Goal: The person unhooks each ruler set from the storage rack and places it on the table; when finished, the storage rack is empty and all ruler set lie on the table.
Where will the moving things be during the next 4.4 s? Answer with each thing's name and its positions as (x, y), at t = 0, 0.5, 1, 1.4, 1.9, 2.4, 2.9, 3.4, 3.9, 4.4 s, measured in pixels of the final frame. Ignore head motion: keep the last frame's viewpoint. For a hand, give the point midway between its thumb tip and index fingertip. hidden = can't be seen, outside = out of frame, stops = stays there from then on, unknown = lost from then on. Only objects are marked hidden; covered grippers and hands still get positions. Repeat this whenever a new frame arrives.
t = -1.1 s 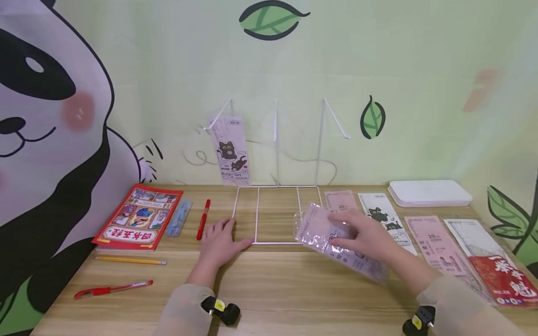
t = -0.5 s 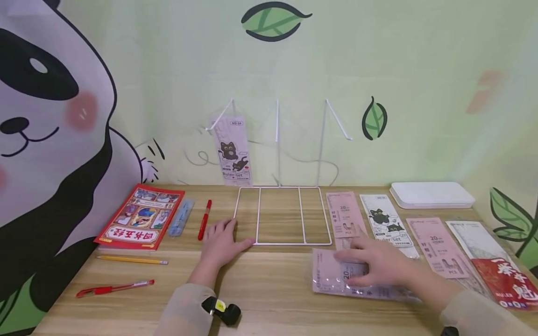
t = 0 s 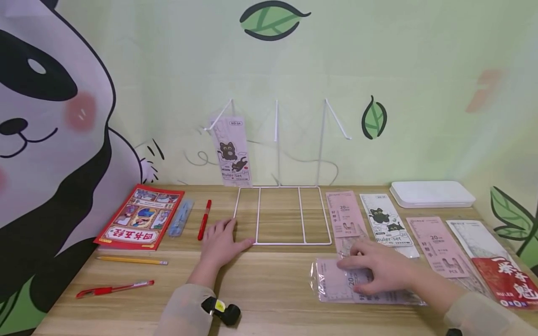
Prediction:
white ruler set packet with black cats: (232, 152) (232, 152) (232, 152) (232, 152) (232, 152) (232, 152) (230, 152) (247, 154) (246, 162) (245, 168)
right hand: (335, 269) (335, 263) (309, 235) (280, 203) (255, 178) (241, 162) (234, 157) (243, 144) (245, 144) (244, 150)

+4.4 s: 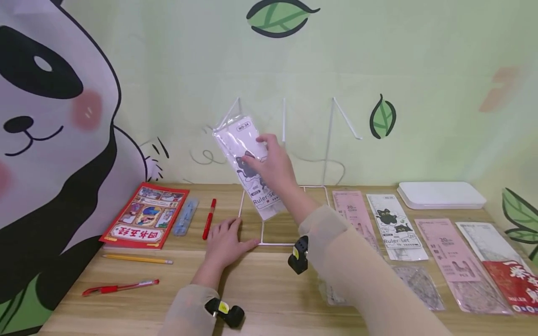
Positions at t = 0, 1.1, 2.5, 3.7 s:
white ruler set packet with black cats: (250, 168) (251, 177) (297, 207) (296, 269)
right hand: (249, 149) (248, 157) (284, 187) (271, 253)

